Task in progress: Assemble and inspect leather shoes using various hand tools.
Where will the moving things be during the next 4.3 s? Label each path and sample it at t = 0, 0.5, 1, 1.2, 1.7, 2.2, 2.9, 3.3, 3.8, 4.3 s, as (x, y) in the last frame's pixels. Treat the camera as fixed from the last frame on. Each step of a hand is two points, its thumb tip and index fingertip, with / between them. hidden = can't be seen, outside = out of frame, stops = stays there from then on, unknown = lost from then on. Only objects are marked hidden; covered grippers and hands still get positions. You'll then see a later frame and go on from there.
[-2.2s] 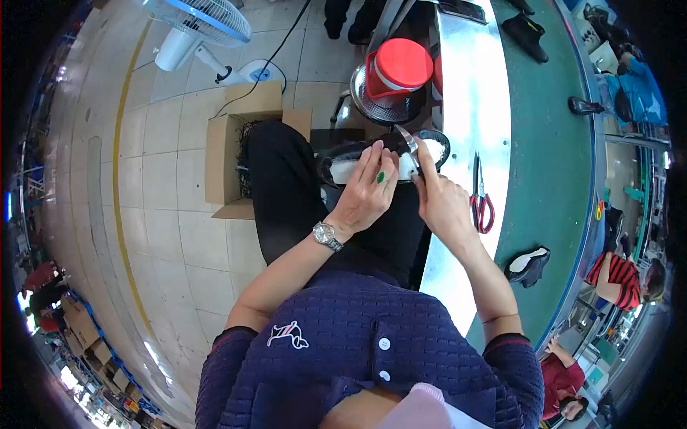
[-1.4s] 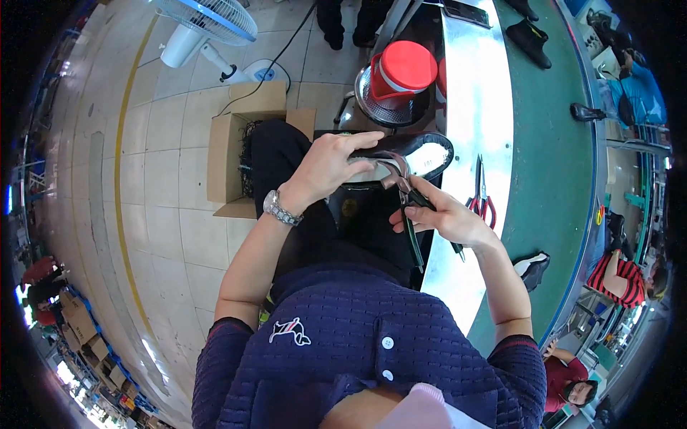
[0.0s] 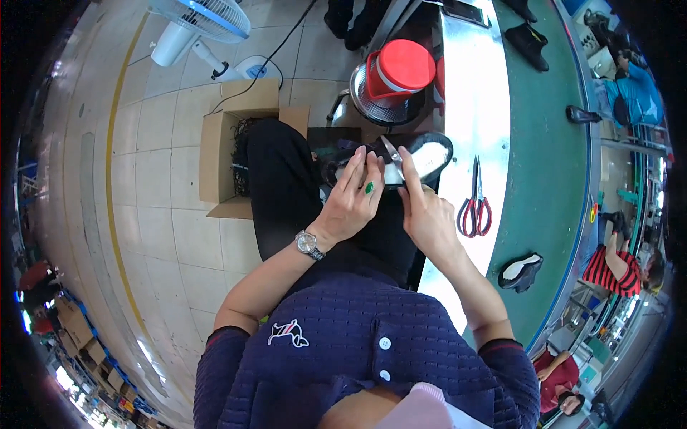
black leather ankle boot with white insole: (395, 163) (388, 163) (392, 151) (370, 155) (390, 143) (321, 189) (334, 207) (335, 206) (339, 203) (340, 212)
green-handled lasting pliers: (398, 166) (397, 155) (370, 152) (375, 136) (420, 113) (377, 206) (331, 227) (330, 232) (340, 227) (306, 167)
left hand: (368, 184)/(377, 159) (361, 189)/(358, 145) (357, 184)/(346, 140) (356, 187)/(333, 143) (375, 176)/(386, 147) (301, 190)/(299, 186) (311, 231)/(304, 218) (314, 233)/(311, 203) (329, 199)/(330, 174) (335, 200)/(332, 170)
right hand: (407, 193)/(410, 149) (398, 185)/(411, 136) (379, 186)/(383, 138) (374, 181)/(382, 138) (426, 129)/(418, 97) (383, 236)/(372, 198) (371, 255)/(338, 218) (364, 252)/(331, 217) (374, 227)/(334, 207) (338, 189)/(295, 151)

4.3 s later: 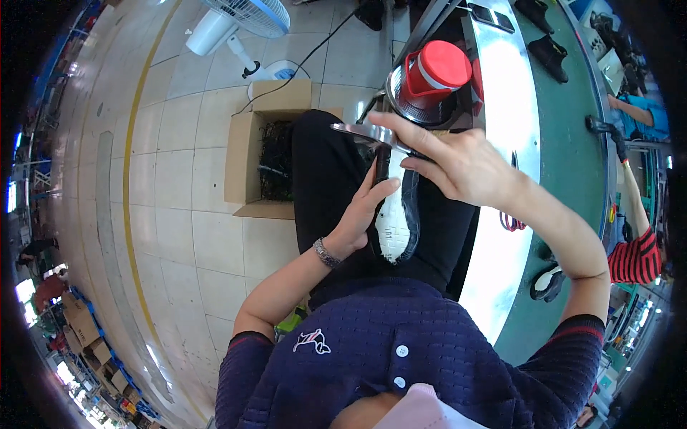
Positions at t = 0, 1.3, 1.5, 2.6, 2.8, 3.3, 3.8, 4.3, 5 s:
black leather ankle boot with white insole: (397, 198) (394, 190) (393, 189) (396, 182) (396, 186) (397, 187) (405, 189) (414, 180) (413, 187)
green-handled lasting pliers: (384, 136) (421, 218) (417, 224) (376, 212) (377, 221) (370, 272) (395, 212) (449, 164) (472, 178)
left hand: (396, 183)/(387, 158) (351, 196)/(381, 186) (360, 200)/(378, 184) (393, 241)/(384, 189) (396, 245)/(400, 223) (403, 245)/(403, 225) (415, 247)/(418, 222) (410, 183)/(383, 148) (411, 243)/(395, 152)
right hand: (413, 163)/(377, 117) (441, 224)/(398, 208) (437, 231)/(381, 226) (417, 223)/(373, 193) (416, 229)/(369, 205) (415, 264)/(356, 262) (434, 210)/(395, 184) (446, 177)/(440, 142) (481, 171)/(466, 169)

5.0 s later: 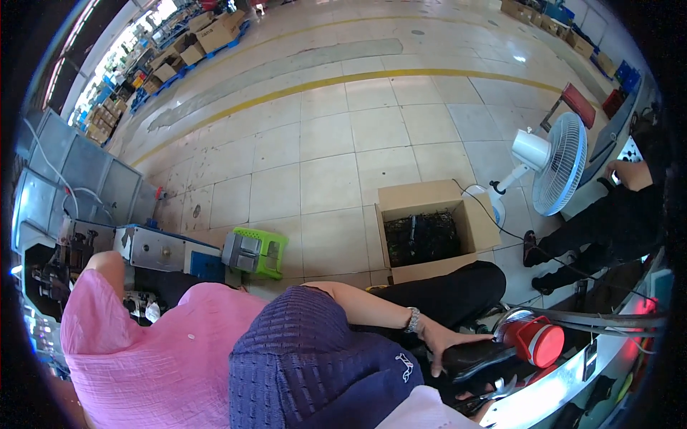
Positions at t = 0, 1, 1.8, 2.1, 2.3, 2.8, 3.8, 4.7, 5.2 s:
black leather ankle boot with white insole: (474, 359) (448, 361) (444, 362) (453, 359) (453, 359) (472, 366) (487, 354) (494, 372) (452, 367)
green-handled lasting pliers: (488, 397) (420, 405) (429, 394) (435, 391) (425, 415) outside stops
left hand: (431, 375)/(493, 337) (467, 368)/(466, 361) (470, 365)/(461, 361) (479, 360)/(465, 359) (477, 360)/(466, 359) (502, 351)/(488, 363) (467, 372)/(491, 341) (467, 382)/(485, 351) (453, 364)/(481, 344)
right hand: (494, 401)/(485, 391) (433, 396)/(416, 398) (426, 383)/(410, 410) (438, 381)/(410, 399) (433, 410)/(411, 414) (419, 411)/(453, 414) (466, 388)/(473, 371) (458, 389)/(484, 376) (424, 390)/(459, 379)

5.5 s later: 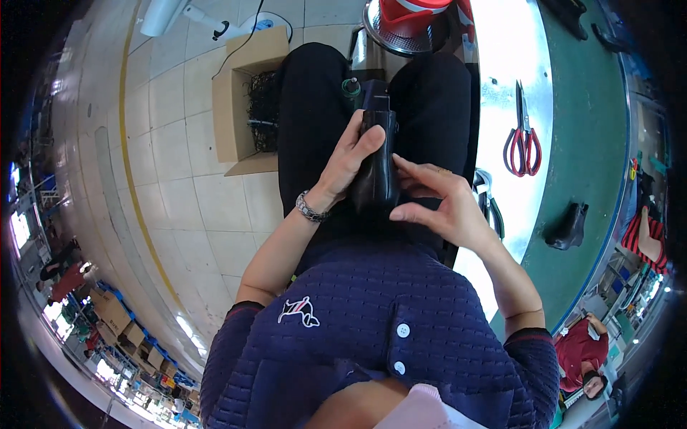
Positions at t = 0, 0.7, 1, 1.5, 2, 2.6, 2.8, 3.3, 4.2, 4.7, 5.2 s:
black leather ankle boot with white insole: (377, 159) (389, 164) (387, 148) (397, 104) (599, 142) (590, 166) (587, 173) (580, 189) stops
black leather ankle boot with white insole: (566, 14) (566, 14) (566, 14) (566, 14) (566, 14) (566, 14) (566, 14) (566, 14) (579, 41) (504, 187) (353, 110)
left hand: (381, 133)/(388, 121) (401, 147)/(389, 134) (387, 128)/(383, 116) (331, 46)/(386, 51) (289, 62)/(270, 56) (308, 62)/(290, 54) (308, 62)/(290, 54) (297, 63)/(280, 54) (307, 60)/(287, 52) (443, 232)/(484, 104) (369, 181)/(323, 84)
right hand: (395, 217)/(397, 160) (376, 194)/(401, 129) (387, 196)/(398, 120) (429, 180)/(454, 104) (591, 189)/(599, 188) (576, 38)/(592, 36) (551, 23)/(562, 19) (562, 37)/(568, 36) (605, 45)/(603, 48) (571, 97)/(563, 72) (370, 178)/(386, 101)

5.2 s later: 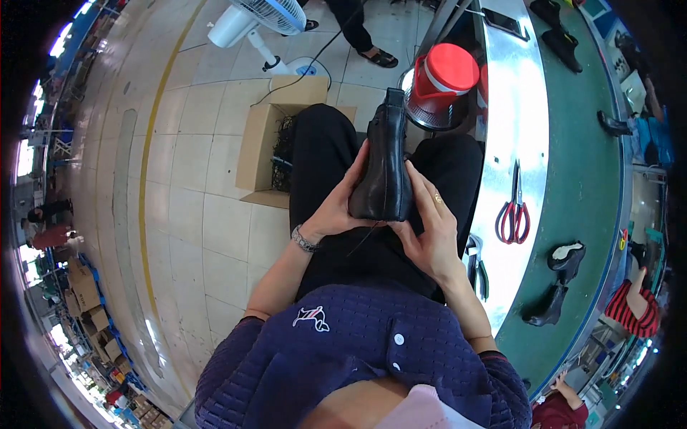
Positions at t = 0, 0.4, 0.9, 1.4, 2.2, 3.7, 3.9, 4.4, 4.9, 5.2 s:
green-handled lasting pliers: (477, 266) (477, 266) (472, 266) (446, 192) (411, 166) (430, 114) (517, 162) (506, 151) stops
black leather ankle boot with white insole: (383, 166) (372, 170) (358, 195) (377, 184) (379, 179) (373, 175) (396, 186) (391, 177) (391, 190) (377, 183)
red-handled scissors: (514, 209) (514, 209) (514, 209) (514, 209) (514, 209) (514, 209) (509, 211) (494, 218) (475, 225) (463, 230)
black zip tie: (366, 236) (357, 203) (348, 168) (378, 154) (384, 156) (372, 149) (405, 149) (397, 142) (400, 153) (384, 147)
left hand: (381, 228)/(362, 141) (369, 232)/(351, 150) (355, 177)/(361, 173) (373, 159)/(366, 141) (374, 134)/(378, 121) (362, 134)/(373, 112) (380, 146)/(402, 123) (381, 134)/(398, 114) (387, 158)/(400, 133) (379, 149)/(377, 146)
right hand: (385, 224)/(410, 164) (437, 238)/(451, 202) (469, 273)/(484, 254) (448, 216)/(450, 176) (413, 188)/(422, 147) (436, 147)/(441, 106) (496, 156)/(510, 136) (511, 172)/(522, 164) (489, 186)/(490, 176) (468, 237)/(444, 237)

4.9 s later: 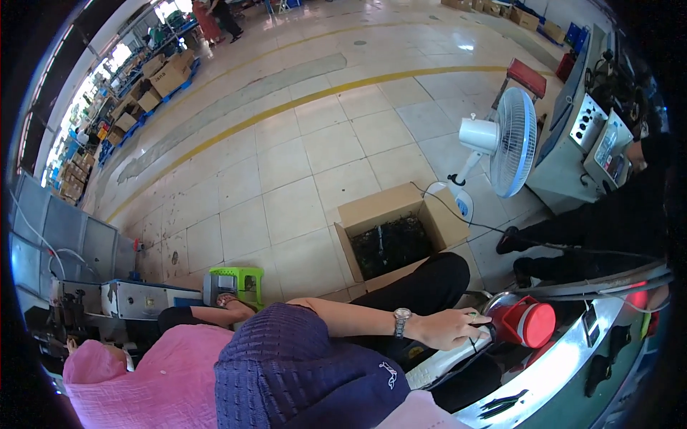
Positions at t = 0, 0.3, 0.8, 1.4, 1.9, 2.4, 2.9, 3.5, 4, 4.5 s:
black leather ankle boot with white insole: (449, 359) (452, 351) (451, 349) (461, 360) (440, 375) (440, 375) (485, 380) (494, 376) (498, 370) (487, 375)
red-handled scissors: (456, 414) (446, 412) (439, 387) hidden hidden hidden hidden hidden hidden hidden
left hand: (464, 340)/(486, 336) (472, 334)/(473, 332) (468, 330)/(470, 329) (490, 336)/(493, 328) (509, 332)/(512, 329) (471, 323)/(491, 295) (492, 385)/(501, 367) (519, 365)/(515, 357) (522, 369)/(519, 358) (518, 378)/(509, 357)
right hand: (476, 406)/(481, 401) (451, 423)/(430, 408) (447, 393)/(413, 401) (470, 413)/(463, 412) (483, 419)/(484, 423) (512, 390)/(521, 399) (507, 386)/(522, 390) (508, 385)/(515, 387) (492, 411)/(496, 404) (482, 413)/(502, 395)

